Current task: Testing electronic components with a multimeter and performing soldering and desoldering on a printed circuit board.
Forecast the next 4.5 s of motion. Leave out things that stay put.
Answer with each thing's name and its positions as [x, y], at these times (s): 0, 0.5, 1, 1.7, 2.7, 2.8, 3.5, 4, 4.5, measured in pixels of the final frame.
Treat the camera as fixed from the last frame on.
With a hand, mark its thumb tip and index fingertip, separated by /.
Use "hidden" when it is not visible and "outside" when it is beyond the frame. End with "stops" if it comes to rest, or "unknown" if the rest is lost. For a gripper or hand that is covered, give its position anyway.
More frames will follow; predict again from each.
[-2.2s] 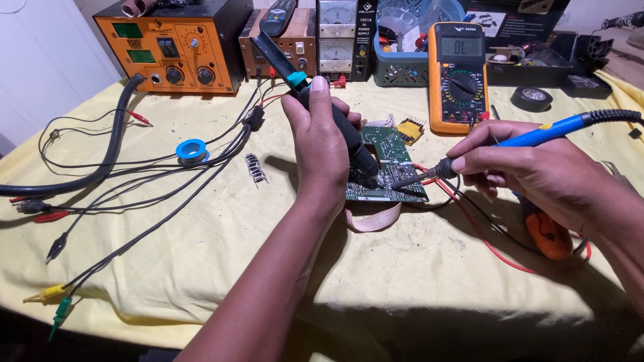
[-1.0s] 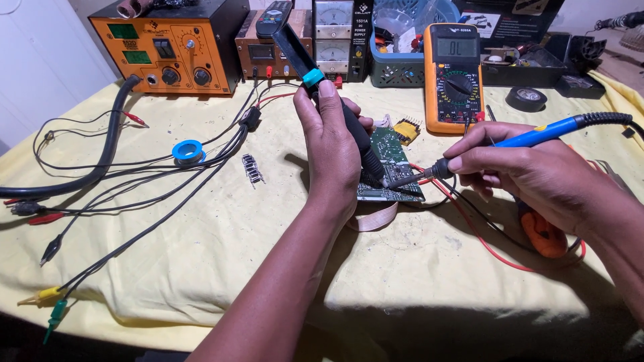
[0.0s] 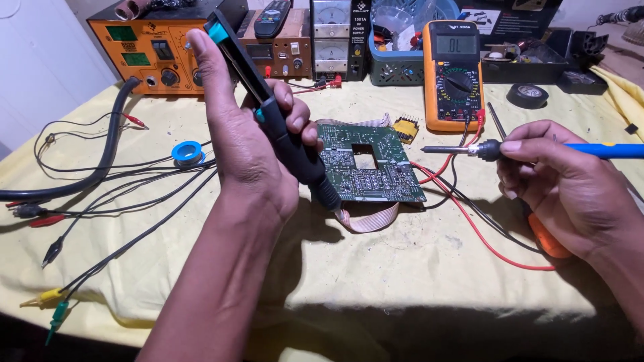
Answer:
black and teal desoldering pump: [274, 119] [241, 122] [249, 106] [249, 108] [257, 113] [256, 112] [257, 114] [264, 104] [300, 109]
blue soldering iron: [548, 151] [522, 160] [505, 162] [502, 158] [502, 157] [501, 156] [502, 158] [502, 158] [506, 165]
left hand: [188, 45]/[279, 103] [217, 90]/[242, 88] [200, 42]/[254, 75] [224, 53]/[251, 81] [254, 67]/[252, 81] [254, 69]/[251, 80] [255, 69]/[250, 81] [264, 68]/[253, 67] [299, 78]/[279, 71]
right hand: [507, 150]/[511, 146] [479, 167]/[482, 162] [458, 172]/[465, 166] [453, 173]/[469, 170] [454, 175]/[467, 168] [454, 174]/[470, 170] [451, 170]/[469, 174] [454, 164]/[475, 171] [458, 164]/[476, 173]

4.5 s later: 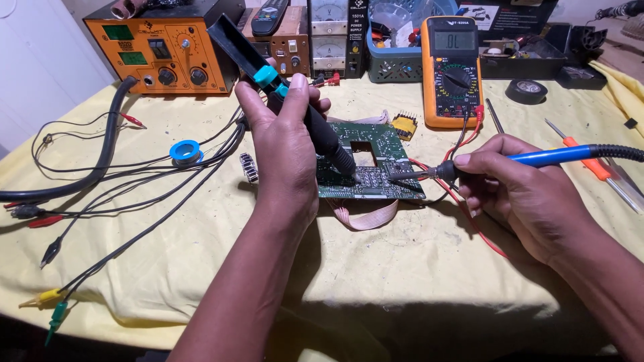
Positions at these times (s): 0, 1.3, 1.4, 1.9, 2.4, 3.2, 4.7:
blue soldering iron: [506, 162] [499, 180] [498, 181] [499, 178] [499, 178] [497, 173] [498, 157]
left hand: [297, 76]/[277, 68] [298, 80]/[276, 78] [298, 82]/[277, 81] [297, 81]/[276, 83] [297, 82]/[275, 86] [296, 83]/[276, 85] [299, 83]/[278, 81]
right hand: [458, 161]/[476, 170] [445, 177]/[461, 191] [445, 180]/[458, 194] [445, 173]/[468, 190] [446, 175]/[469, 190] [445, 171]/[465, 189] [444, 161]/[467, 175]

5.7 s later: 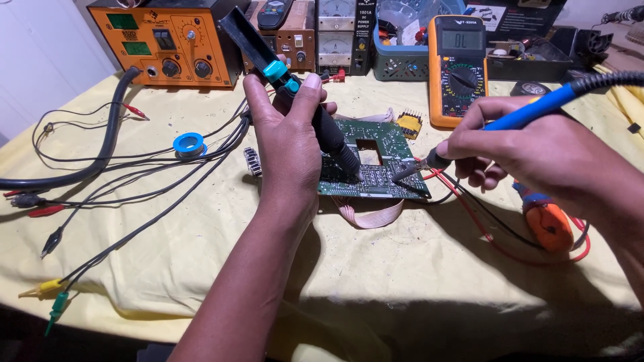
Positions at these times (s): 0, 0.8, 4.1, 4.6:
black and teal desoldering pump: [304, 104] [305, 103] [243, 190] [246, 189]
blue soldering iron: [493, 129] [521, 100] hidden hidden
left hand: [311, 76]/[289, 74] [312, 77]/[290, 74] [219, 162]/[220, 162] [221, 158]/[225, 156]
right hand: [439, 149]/[460, 157] [467, 111]/[494, 119] unknown

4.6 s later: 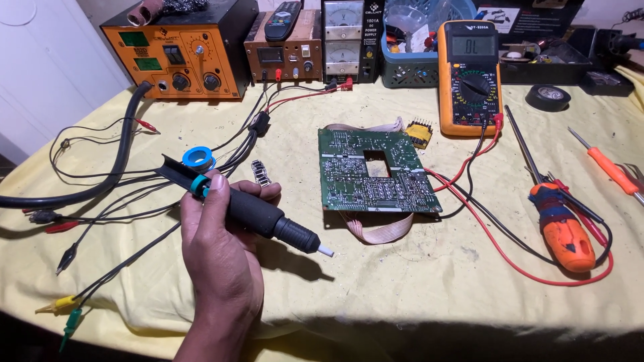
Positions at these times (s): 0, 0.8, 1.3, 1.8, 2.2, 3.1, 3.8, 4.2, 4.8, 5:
black and teal desoldering pump: [245, 208] [295, 240] [301, 238] [301, 238] [301, 237] [302, 239] [301, 239] [300, 235] [310, 113] [318, 115]
blue soldering iron: hidden [543, 116] [507, 127] [499, 122] [495, 117] [496, 96] [485, 112] stops
left hand: [218, 179]/[223, 176] [324, 194]/[316, 202] [329, 201]/[322, 204] [329, 201]/[320, 206] [330, 200]/[319, 205] [328, 202]/[321, 203] [329, 203]/[322, 202] [322, 192]/[318, 196] [291, 76]/[270, 74] [297, 79]/[303, 91]

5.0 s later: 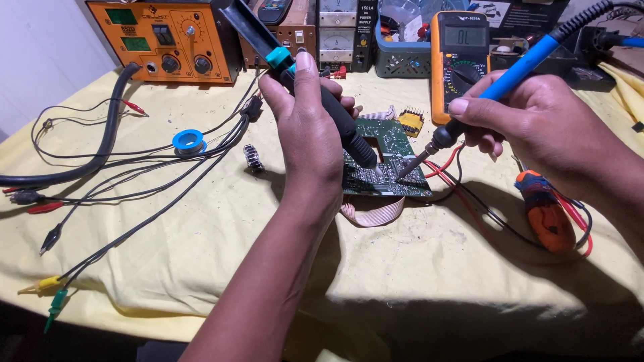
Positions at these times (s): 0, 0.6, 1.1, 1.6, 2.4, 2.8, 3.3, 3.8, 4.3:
black and teal desoldering pump: [319, 97] [342, 107] [355, 103] [289, 79] [260, 96] [254, 103] [260, 103] [264, 87] [289, 86]
blue soldering iron: [483, 98] [482, 99] [483, 100] [540, 69] [510, 104] [501, 104] [485, 98] stops
left hand: [299, 58]/[304, 72] [326, 73]/[330, 91] [357, 77]/[353, 91] [238, 3]/[285, 41] [229, 52]/[263, 67] [217, 60]/[254, 75] [226, 63]/[263, 74] [216, 32]/[261, 54] [277, 49]/[277, 66]
right hand: [451, 106]/[459, 126] [450, 108]/[455, 128] [452, 109]/[457, 127] [512, 61]/[521, 83] [477, 104]/[485, 126] [468, 106]/[475, 129] [456, 108]/[465, 120] [456, 106]/[461, 119] [452, 105]/[460, 121]

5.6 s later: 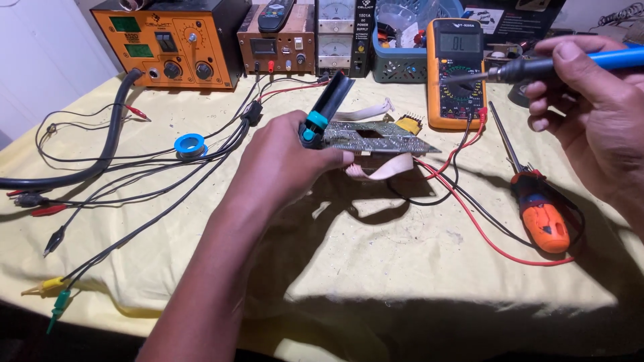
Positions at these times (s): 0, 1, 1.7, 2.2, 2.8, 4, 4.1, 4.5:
black and teal desoldering pump: [315, 133] [309, 123] [309, 145] [313, 161] [312, 144] [304, 161] stops
blue soldering iron: [574, 63] [552, 86] [479, 116] [464, 124] [458, 116] [467, 111] [456, 112] [438, 119]
green circuit board with ribbon cables: [374, 137] [383, 110] [379, 129] [366, 143] [376, 129] [375, 122] [373, 122] [369, 121]
left hand: [352, 160]/[324, 151] [360, 109]/[340, 106] [359, 143]/[332, 141] [342, 175]/[320, 154] [353, 147]/[333, 138] [329, 106]/[325, 120] [327, 104]/[323, 121] [323, 103]/[320, 121]
right hand: [558, 46]/[541, 49] [516, 79]/[517, 62] [418, 165]/[452, 91] [403, 188]/[441, 106] [415, 151]/[430, 94] [441, 111]/[432, 107] [420, 134]/[423, 110] [407, 139]/[410, 117]

